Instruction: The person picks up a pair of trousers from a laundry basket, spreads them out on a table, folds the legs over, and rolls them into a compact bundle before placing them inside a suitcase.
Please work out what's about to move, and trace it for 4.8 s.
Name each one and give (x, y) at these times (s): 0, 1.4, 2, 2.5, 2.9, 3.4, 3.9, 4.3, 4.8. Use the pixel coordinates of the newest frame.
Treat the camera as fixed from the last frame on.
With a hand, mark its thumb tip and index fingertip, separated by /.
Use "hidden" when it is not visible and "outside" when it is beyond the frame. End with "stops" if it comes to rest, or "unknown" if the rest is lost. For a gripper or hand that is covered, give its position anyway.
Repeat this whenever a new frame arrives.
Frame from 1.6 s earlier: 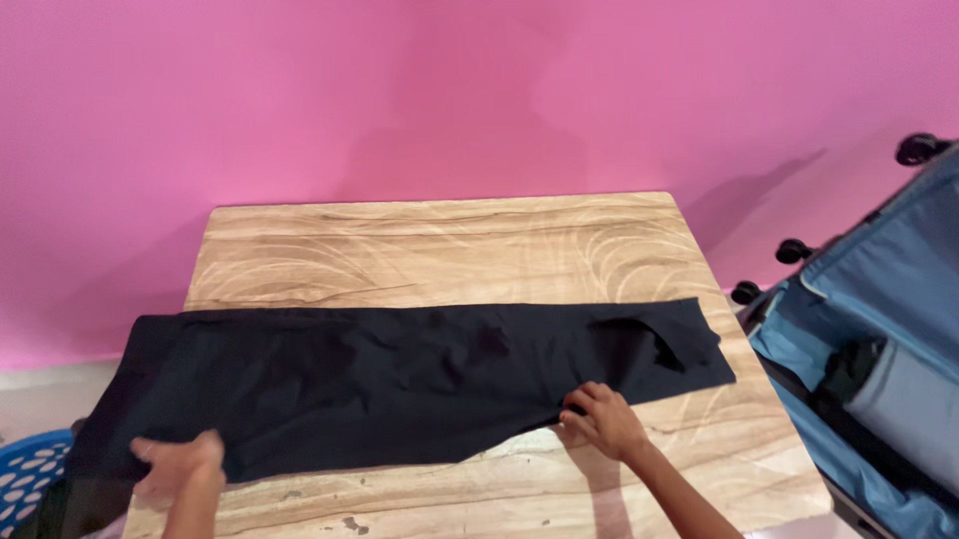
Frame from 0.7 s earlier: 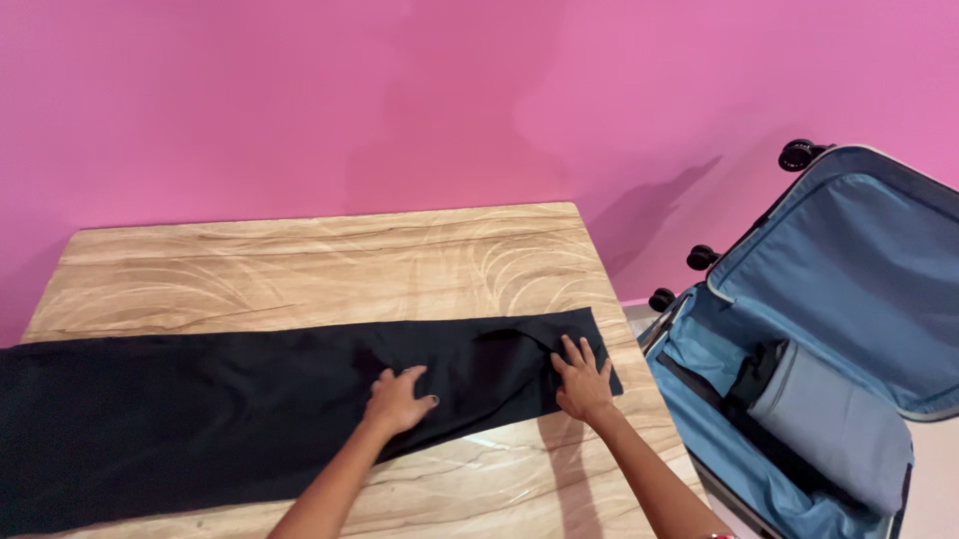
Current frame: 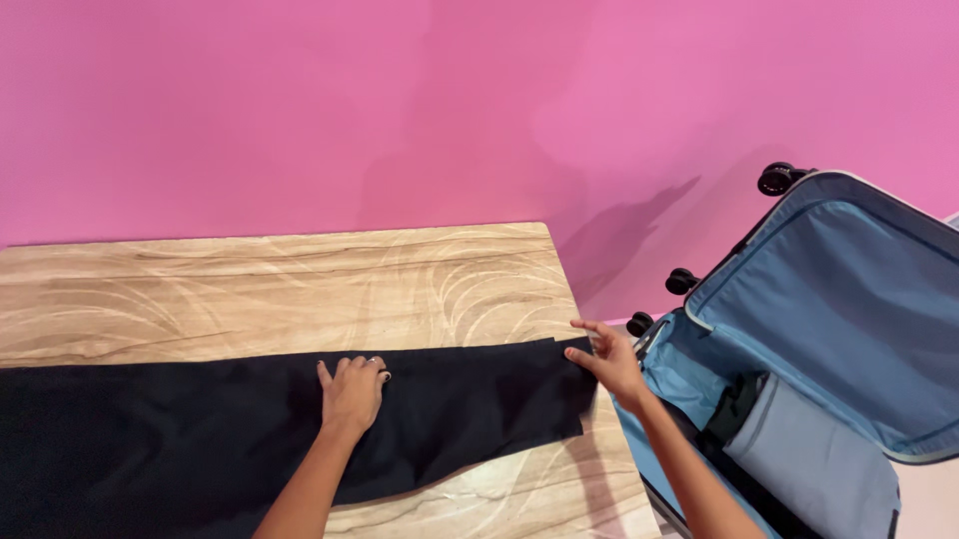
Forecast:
black trousers: (247, 443) (285, 443) (265, 446) (240, 461) (228, 463) (236, 461) (234, 459) (202, 444) (220, 449)
left hand: (385, 374)/(379, 369) (334, 372)/(309, 379) (298, 386)/(272, 377) (216, 406)/(216, 385) (174, 395)/(161, 378) (41, 398)/(31, 376) outside (208, 436)/(200, 389) (212, 433)/(196, 390)
right hand: (568, 354)/(570, 325) (575, 404)/(587, 406) (581, 392)/(591, 366) (402, 368)/(387, 343) (404, 362)/(408, 358) (427, 363)/(428, 355) (430, 355)/(430, 332) (201, 457)/(203, 408) (475, 383)/(504, 360)

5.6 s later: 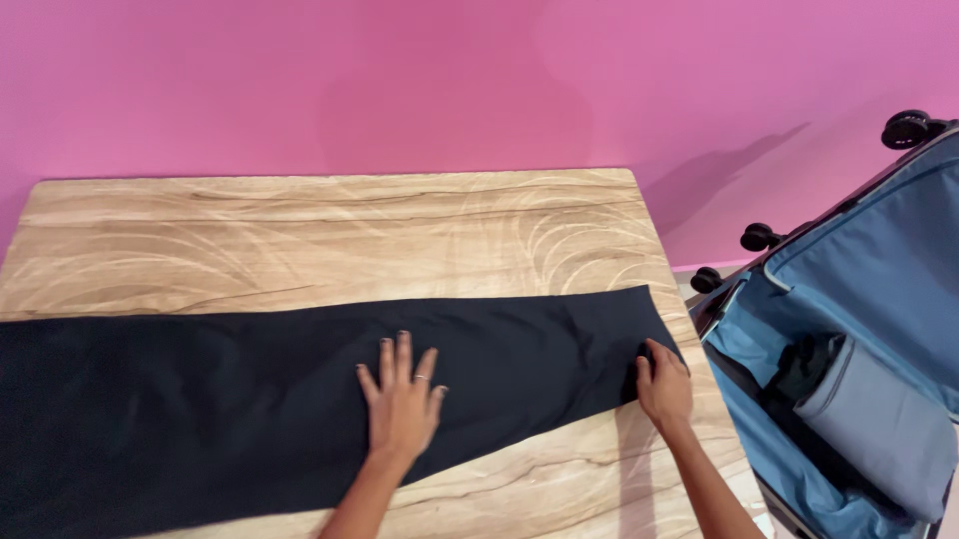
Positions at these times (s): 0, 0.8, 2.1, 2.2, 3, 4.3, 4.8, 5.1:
black trousers: (307, 407) (354, 399) (360, 394) (360, 393) (344, 404) (384, 404) (406, 404) (392, 411)
left hand: (441, 388)/(428, 347) (496, 345)/(467, 312) (489, 345)/(461, 311) (490, 345)/(463, 310) (486, 341)/(460, 306) (279, 416)/(260, 369) (97, 398)/(51, 392) (30, 391)/(20, 389)
right hand: (644, 356)/(652, 339) (629, 306)/(641, 312) (624, 310)/(649, 285) (539, 349)/(548, 311) (619, 342)/(642, 342) (373, 433)/(362, 396) (348, 441)/(341, 395) (355, 437)/(347, 395)

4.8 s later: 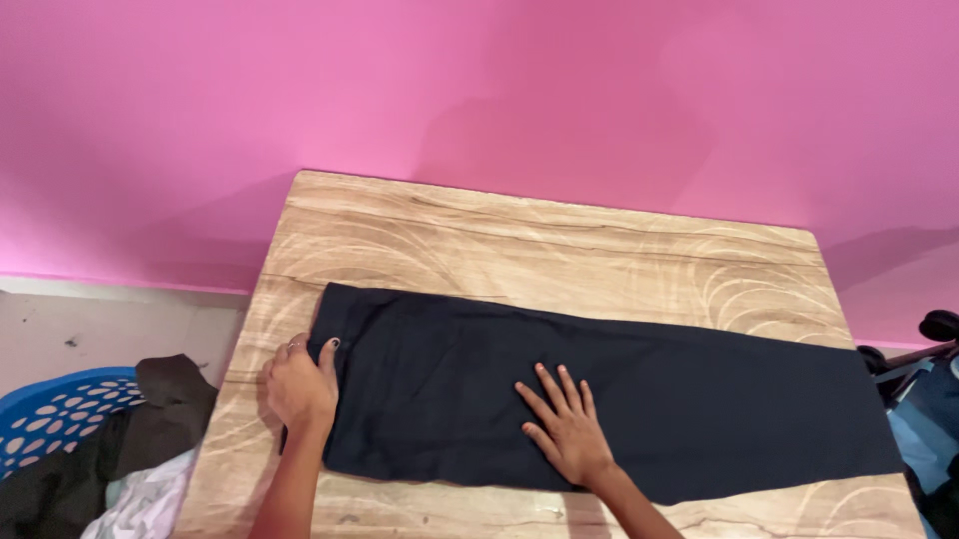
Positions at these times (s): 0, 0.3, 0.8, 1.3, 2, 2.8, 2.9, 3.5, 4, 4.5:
black trousers: (584, 401) (579, 405) (585, 402) (584, 406) (561, 394) (553, 386) (554, 389) (545, 384) (525, 382) (509, 379)
left hand: (337, 344)/(303, 333) (304, 328)/(290, 325) (286, 387)/(282, 392) (293, 396)/(278, 401) (432, 374)/(407, 332) (426, 368)/(409, 329) (426, 366)/(410, 328) (428, 367)/(414, 326) (528, 361)/(532, 324) (581, 351)/(572, 315)
right hand: (526, 424)/(521, 382) (531, 422)/(526, 383) (446, 466)/(454, 407) (434, 483)/(406, 428) (511, 347)/(511, 308) (574, 331)/(600, 304) (489, 378)/(499, 338) (719, 381)/(748, 367) (667, 359)/(685, 325) (632, 366)/(637, 330)

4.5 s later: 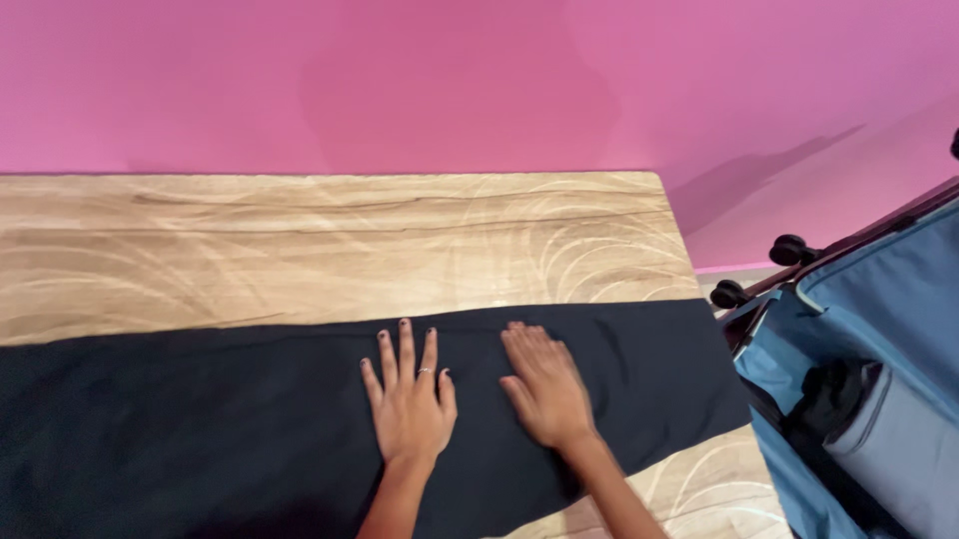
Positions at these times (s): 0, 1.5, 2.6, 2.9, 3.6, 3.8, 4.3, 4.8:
black trousers: (352, 431) (375, 418) (402, 400) (396, 405) (383, 410) (394, 404) (390, 408) (388, 415)
left hand: (445, 375)/(430, 331) (435, 333)/(423, 310) (457, 310)/(456, 301) (478, 330)/(481, 288) (532, 339)/(515, 297) (532, 340)/(516, 297) (533, 346)/(518, 298) (383, 382)/(371, 324)
right hand: (509, 382)/(512, 335) (597, 317)/(598, 297) (594, 291)/(594, 288) (593, 300)/(582, 291) (703, 315)/(716, 306) (584, 341)/(595, 303) (551, 340)/(568, 294) (578, 335)/(602, 294)

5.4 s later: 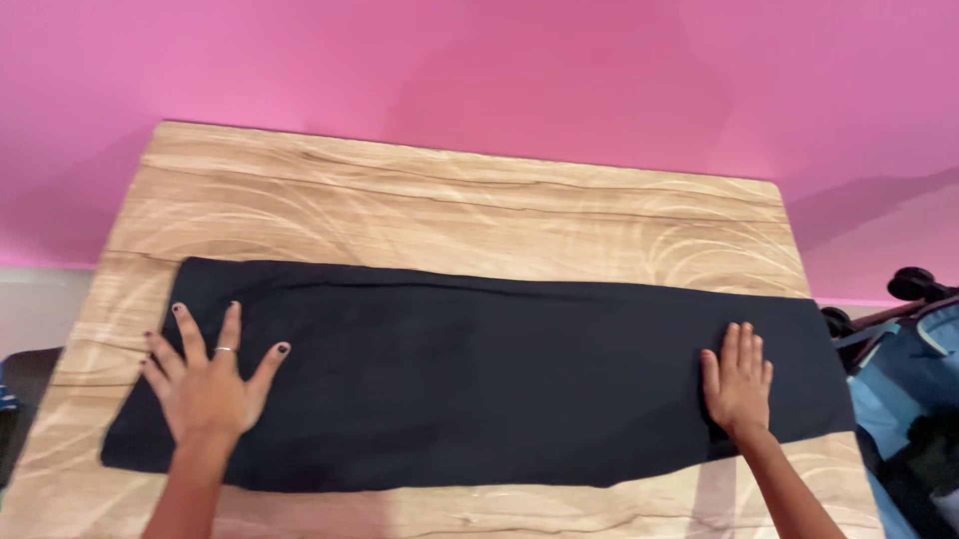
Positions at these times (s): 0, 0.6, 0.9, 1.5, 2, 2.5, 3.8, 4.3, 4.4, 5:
black trousers: (487, 382) (470, 380) (454, 388) (464, 387) (451, 376) (456, 373) (437, 376) (485, 376) (484, 378) (511, 389)
left hand: (284, 352)/(236, 306) (268, 372)/(223, 319) (264, 363)/(215, 320) (259, 360)/(211, 315) (252, 358)/(206, 313) (417, 335)/(387, 285) (536, 353)/(526, 313) (417, 371)/(402, 319) (300, 371)/(264, 322) (214, 379)/(141, 341)
right hand: (705, 355)/(734, 326) (239, 388)/(216, 344) (247, 340)/(225, 295) (482, 383)/(495, 335) (404, 425)/(410, 375) (692, 372)/(721, 348) (673, 336)/(701, 304) (700, 361)/(747, 350) (663, 372)/(712, 363) (366, 399)/(386, 343)

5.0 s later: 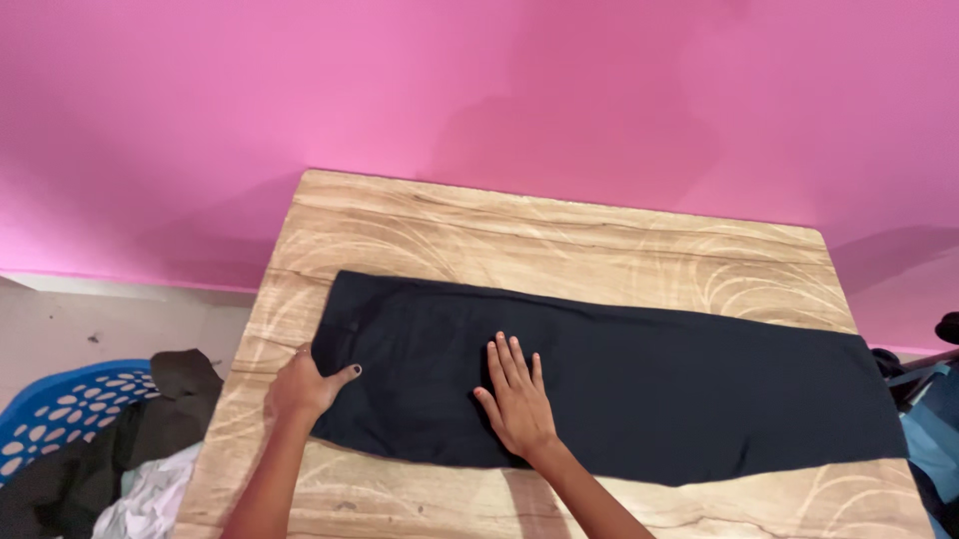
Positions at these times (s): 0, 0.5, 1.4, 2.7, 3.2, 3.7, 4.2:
black trousers: (599, 389) (584, 390) (641, 389) (649, 386) (655, 384) (646, 384) (658, 387)
left hand: (355, 368)/(299, 335) (350, 372)/(353, 350) (584, 389)/(547, 345) (556, 399)/(520, 325) (535, 405)/(534, 365) (518, 378)/(467, 320) (520, 405)/(477, 350)
right hand: (480, 389)/(495, 343) (491, 367)/(512, 327) (552, 343)/(545, 344) (525, 335)/(536, 298) (537, 326)/(541, 291) (473, 366)/(461, 326) (480, 312)/(483, 273)

